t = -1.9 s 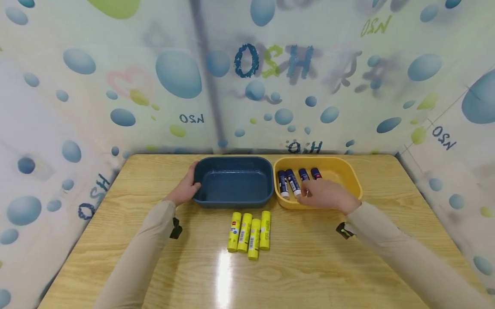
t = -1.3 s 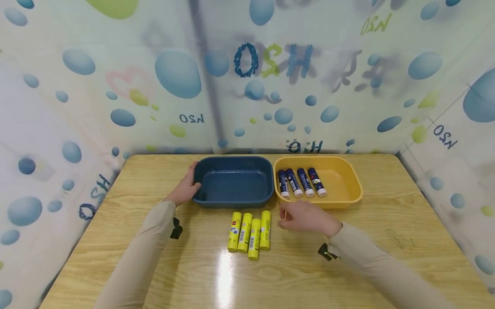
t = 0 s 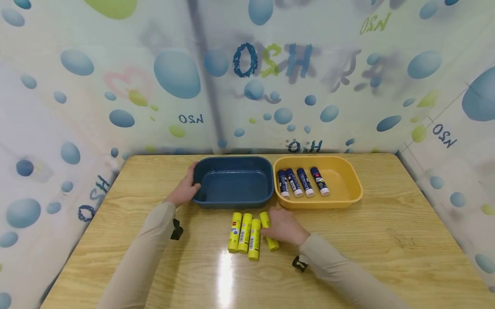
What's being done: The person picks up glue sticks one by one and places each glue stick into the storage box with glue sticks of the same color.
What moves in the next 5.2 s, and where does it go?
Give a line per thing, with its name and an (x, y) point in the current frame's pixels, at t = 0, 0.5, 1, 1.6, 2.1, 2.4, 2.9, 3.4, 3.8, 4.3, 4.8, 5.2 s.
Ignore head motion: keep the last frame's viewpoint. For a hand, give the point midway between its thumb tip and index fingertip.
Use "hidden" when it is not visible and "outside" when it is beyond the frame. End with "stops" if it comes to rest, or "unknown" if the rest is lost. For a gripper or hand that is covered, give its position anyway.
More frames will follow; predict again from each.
yellow glue stick: (269, 231) (271, 230) (266, 221) (256, 201) (249, 185) (246, 183) stops
right hand: (261, 228) (261, 226) (258, 217) (248, 198) (243, 182) (240, 180) (240, 180) (238, 178) (240, 176) (244, 194) (250, 210) (254, 222)

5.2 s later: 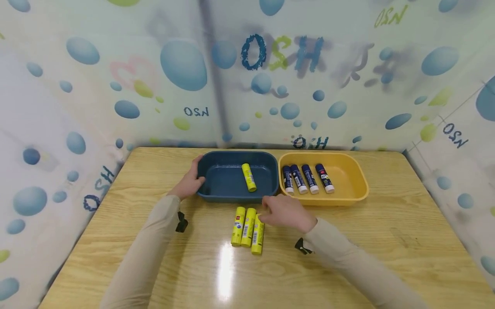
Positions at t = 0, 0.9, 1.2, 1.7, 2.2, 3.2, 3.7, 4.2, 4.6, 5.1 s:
yellow glue stick: (258, 233) (259, 234) (266, 234) (262, 234) (265, 232) (269, 212) (267, 199) (265, 182) (262, 176) (262, 174)
right hand: (259, 218) (257, 230) (259, 229) (254, 230) (255, 225) (259, 206) (258, 194) (256, 178) (253, 171) (254, 170)

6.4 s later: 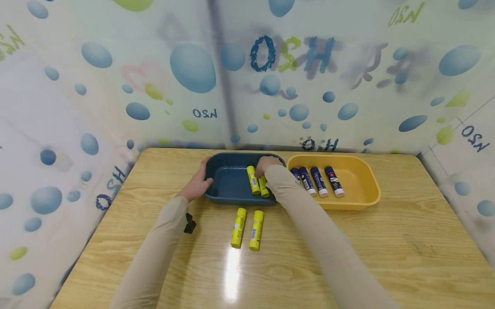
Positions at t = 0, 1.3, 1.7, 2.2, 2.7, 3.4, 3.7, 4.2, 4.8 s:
yellow glue stick: (262, 183) (278, 183) stops
right hand: (256, 175) (255, 181) (254, 187) (252, 195) (253, 202) (259, 224) (257, 228) (254, 230) (252, 227)

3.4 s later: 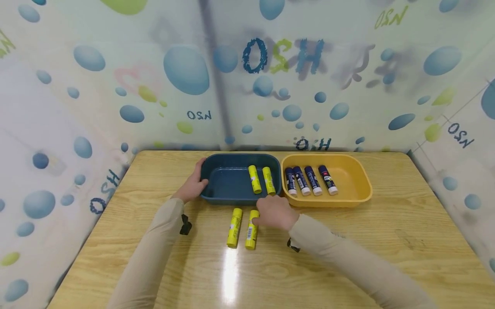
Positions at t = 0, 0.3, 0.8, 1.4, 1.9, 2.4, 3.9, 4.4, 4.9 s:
yellow glue stick: (252, 229) (252, 229) (253, 229) (255, 228) (252, 227) (252, 230) (247, 213) (248, 193) (246, 180)
right hand: (254, 223) (252, 227) (249, 229) (248, 226) (244, 220) (244, 223) (241, 216) (240, 196) (237, 181)

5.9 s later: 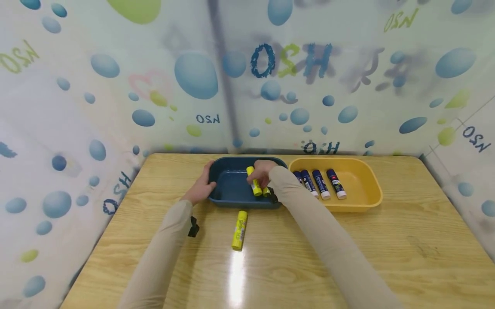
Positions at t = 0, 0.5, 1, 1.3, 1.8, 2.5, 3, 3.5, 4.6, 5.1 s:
yellow glue stick: (254, 181) (259, 183) (259, 184) (264, 183) stops
right hand: (248, 181) (252, 183) (253, 182) (255, 183) (252, 192) (241, 209) (237, 221) (234, 230) (230, 240) (230, 239)

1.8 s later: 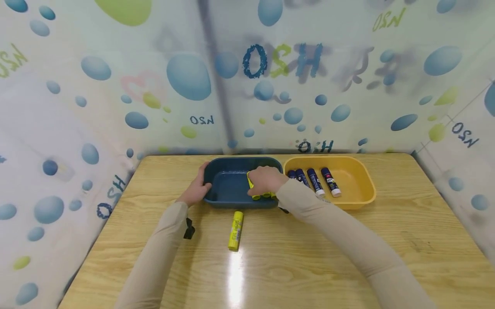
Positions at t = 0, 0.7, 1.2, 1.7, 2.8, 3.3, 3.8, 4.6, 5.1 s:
yellow glue stick: (236, 231) (236, 231) (236, 231) (235, 231) (233, 234) (232, 235) (236, 231) (242, 216) (244, 194)
right hand: (247, 192) (237, 209) (232, 222) (230, 231) (226, 240) (226, 240) (231, 238) (237, 222) (239, 199)

